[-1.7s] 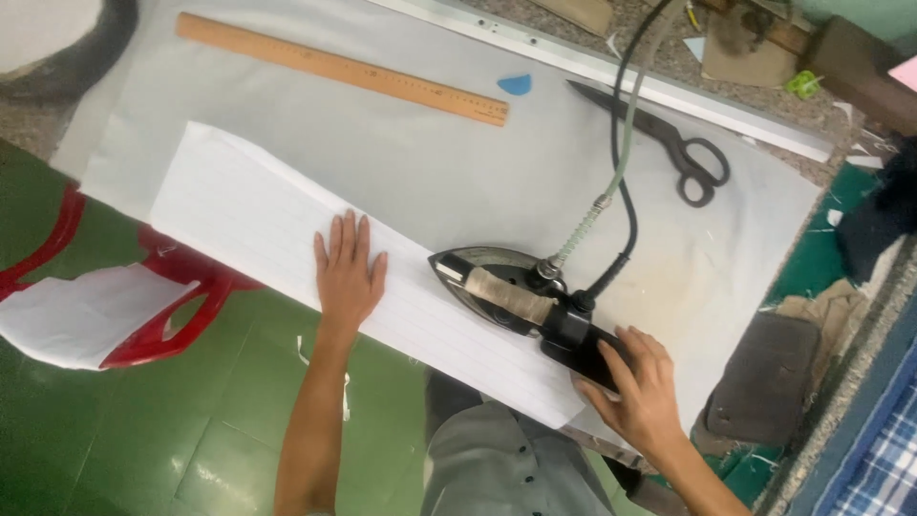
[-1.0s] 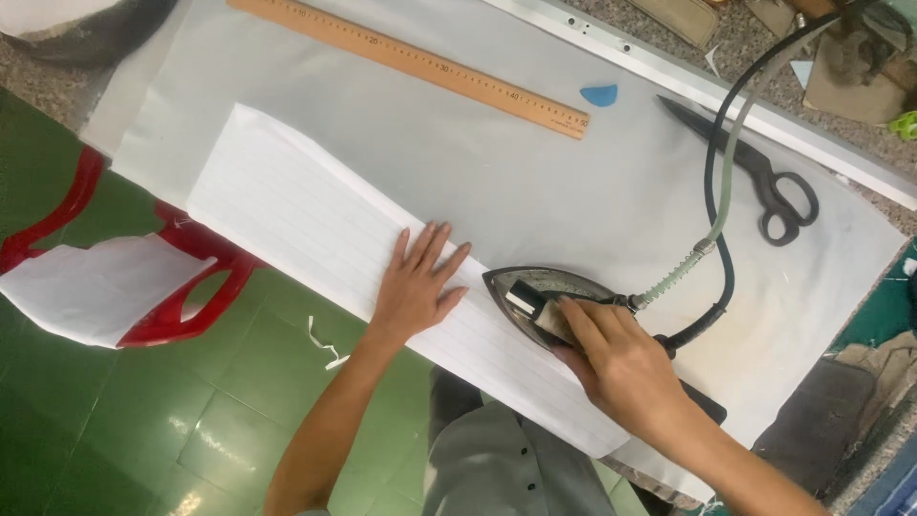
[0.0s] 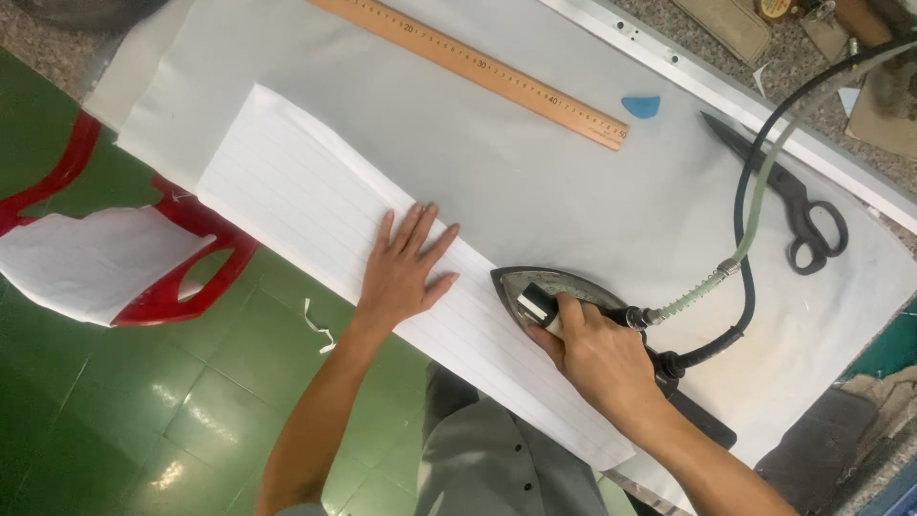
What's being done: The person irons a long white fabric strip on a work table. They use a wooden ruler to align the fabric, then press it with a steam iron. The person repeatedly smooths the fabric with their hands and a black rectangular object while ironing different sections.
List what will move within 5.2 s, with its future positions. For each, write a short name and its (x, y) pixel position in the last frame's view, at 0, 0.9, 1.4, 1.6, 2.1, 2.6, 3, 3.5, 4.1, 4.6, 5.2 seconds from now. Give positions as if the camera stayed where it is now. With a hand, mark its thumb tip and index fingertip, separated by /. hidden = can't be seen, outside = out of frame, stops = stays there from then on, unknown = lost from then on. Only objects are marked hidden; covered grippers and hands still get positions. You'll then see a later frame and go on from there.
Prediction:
steam iron: (576, 318) (539, 288) (533, 288) (532, 287) (513, 268) (464, 223) (531, 281) (549, 311) (560, 310) (732, 435) (791, 425)
black rectangular block: (696, 417) (696, 417) (696, 417) (696, 417) (696, 417) (696, 417) (696, 417) (598, 367) (402, 278) (567, 340) (626, 236)
left hand: (458, 273)/(460, 227) (437, 251)/(434, 201) (424, 242)/(418, 192) (423, 241)/(417, 191) (424, 240)/(423, 192) (361, 182)/(361, 141) (417, 306)/(414, 273) (650, 429)/(654, 411) (403, 310)/(398, 266) (563, 368)/(607, 351) (535, 335)/(539, 302)
right hand: (537, 331)/(563, 303) (498, 300)/(525, 266) (567, 340)/(545, 320) (534, 343)/(539, 292) (481, 280)/(502, 254) (431, 233)/(450, 218) (495, 289)/(516, 279) (509, 305)/(530, 291) (516, 310)/(534, 301) (707, 430)/(734, 417) (771, 401)/(802, 404)

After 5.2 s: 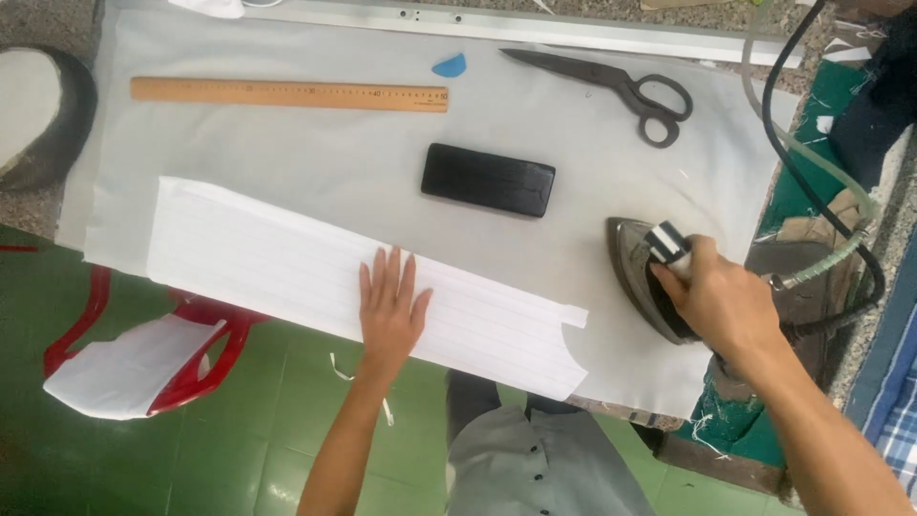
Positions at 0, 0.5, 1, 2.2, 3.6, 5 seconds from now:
steam iron: (685, 284) (587, 325) (561, 310) (543, 298) (384, 241) (374, 239)
left hand: (431, 288)/(412, 256) (488, 331)/(470, 286) (487, 326)/(470, 282) (441, 307)/(423, 266) (310, 255)/(286, 218) (272, 229)/(257, 192)
right hand: (658, 268)/(695, 261) (573, 348)/(562, 309) (549, 331)/(541, 296) (523, 312)/(532, 285) (356, 267)/(379, 232) (348, 263)/(369, 230)

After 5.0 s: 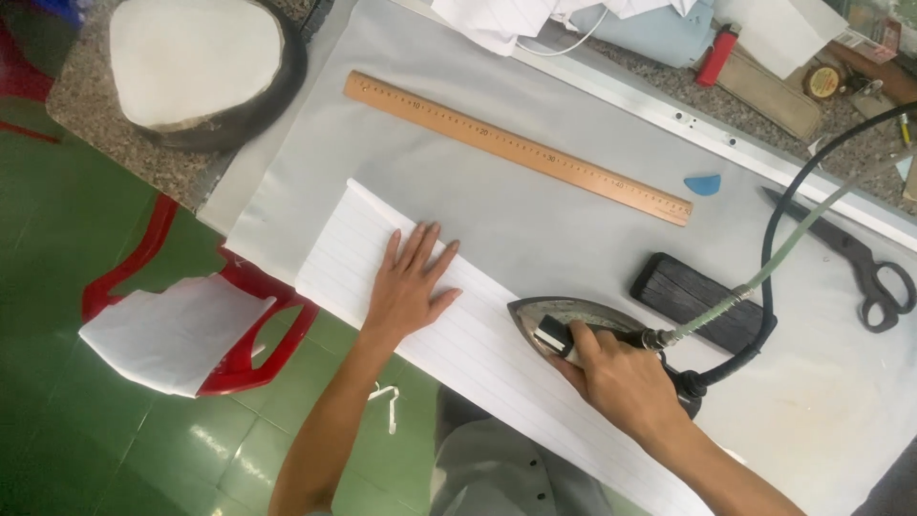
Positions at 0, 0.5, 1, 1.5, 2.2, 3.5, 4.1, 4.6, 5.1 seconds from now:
steam iron: (596, 350) (584, 343) (551, 312) (544, 307) (520, 288) (487, 262) (469, 250) stops
left hand: (460, 286)/(454, 241) (462, 287)/(457, 238) (443, 276)/(436, 227) (441, 275)/(437, 227) (425, 261)/(418, 213) (413, 252)/(404, 204) (399, 252)/(385, 202) (408, 248)/(399, 201) (408, 247)/(399, 198)
right hand: (553, 361)/(580, 330) (541, 354)/(572, 322) (513, 323)/(532, 295) (505, 317)/(526, 288) (483, 297)/(504, 271) (453, 267)/(476, 245) (433, 255)/(460, 234) stops

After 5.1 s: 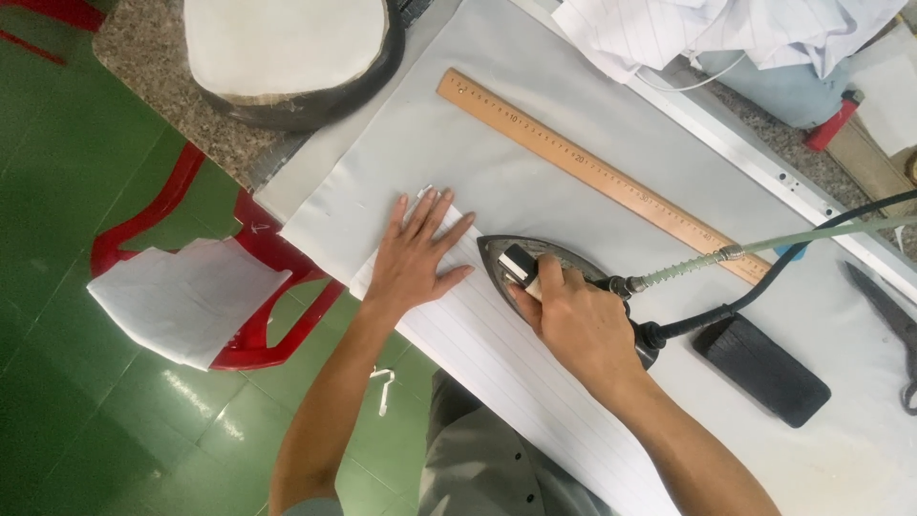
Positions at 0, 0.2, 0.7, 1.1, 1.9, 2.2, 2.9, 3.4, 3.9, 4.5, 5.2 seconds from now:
steam iron: (559, 291) (559, 292) (547, 277) (547, 277) (546, 277) (537, 269) (519, 255) (485, 226) (490, 235) (496, 234) (468, 215)
black rectangular block: (761, 370) (761, 370) (761, 370) (761, 370) (761, 370) (761, 370) (761, 370) (761, 370) (761, 370) (765, 373) (471, 338)
left hand: (476, 266)/(478, 214) (476, 266)/(477, 214) (465, 259)/(463, 207) (470, 261)/(470, 210) (464, 256)/(469, 208) (462, 254)/(465, 205) (449, 238)/(447, 190) (495, 289)/(424, 246) (625, 425)/(627, 405) (715, 392)/(733, 364) (490, 371)/(486, 321)
right hand: (519, 291)/(547, 270) (518, 288)/(546, 269) (506, 281)/(535, 260) (506, 280)/(535, 259) (506, 278)/(535, 259) (495, 271)/(529, 254) (474, 251)/(512, 235) (437, 218)/(474, 205) (439, 218)/(468, 208) (443, 217)/(474, 209) (413, 193)/(448, 187)

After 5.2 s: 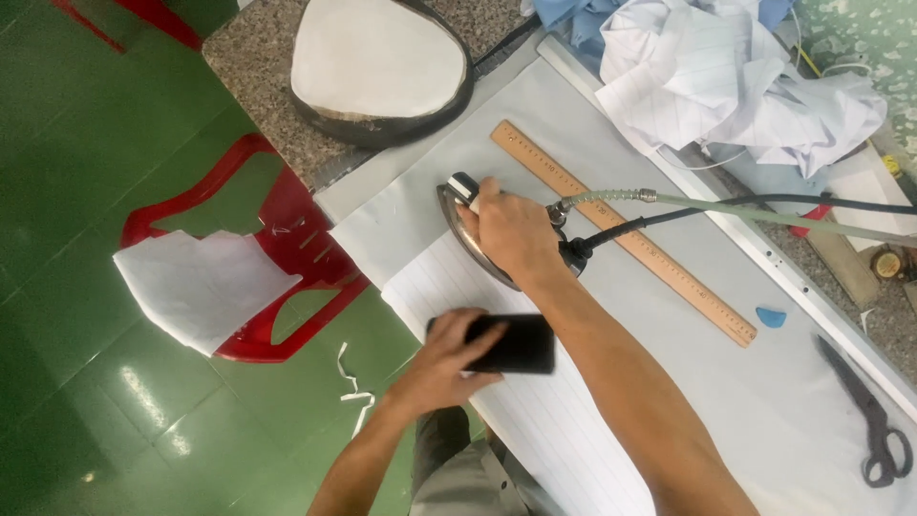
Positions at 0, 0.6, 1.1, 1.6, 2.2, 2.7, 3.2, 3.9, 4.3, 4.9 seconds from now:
steam iron: (506, 235) (539, 279) (693, 515) outside (672, 463) (644, 433) (620, 381) (649, 438) (628, 410) (592, 344)
black rectangular block: (491, 344) (421, 218) (573, 373) (525, 259) (568, 201) stops
left hand: (502, 378)/(507, 331) (434, 244)/(428, 200) (559, 397)/(602, 387) (518, 287)/(552, 260) (538, 389)/(552, 346) (546, 387)/(558, 345) (521, 349)/(528, 308) (535, 375)/(548, 331) (534, 368)/(546, 325) (469, 287)/(463, 238)
right hand: (463, 208)/(492, 209) (488, 264)/(520, 262) (657, 504)/(680, 492) outside/(694, 503) (632, 463)/(651, 435) (603, 432)/(624, 407) (580, 378)/(605, 358) (615, 441)/(636, 420) (589, 410)/(611, 388) (566, 387)/(594, 347)

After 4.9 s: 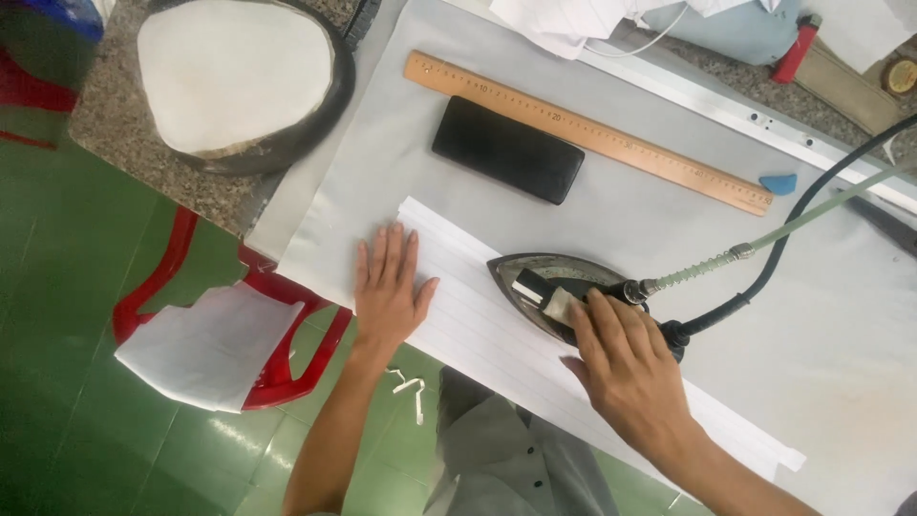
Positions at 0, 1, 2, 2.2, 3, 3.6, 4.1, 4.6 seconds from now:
steam iron: (576, 301) (520, 255) (499, 238) (554, 279) (908, 405) outside stops
long white fabric strip: (549, 365) (549, 365) (549, 365) (549, 365) (549, 365) (549, 365) (550, 354) (653, 366)
black rectangular block: (507, 149) (507, 149) (507, 149) (507, 149) (700, 287) (819, 261) stops
left hand: (437, 278)/(413, 231) (429, 258)/(405, 214) (428, 256)/(397, 207) (424, 255)/(395, 207) (679, 308)/(712, 282) (671, 312)/(682, 287) (460, 264)/(452, 243) (513, 136)/(509, 145)
right hand: (564, 353)/(576, 307) (475, 262)/(498, 233) (444, 242)/(479, 229) (510, 290)/(540, 274) outside outside (719, 421)/(729, 414) outside

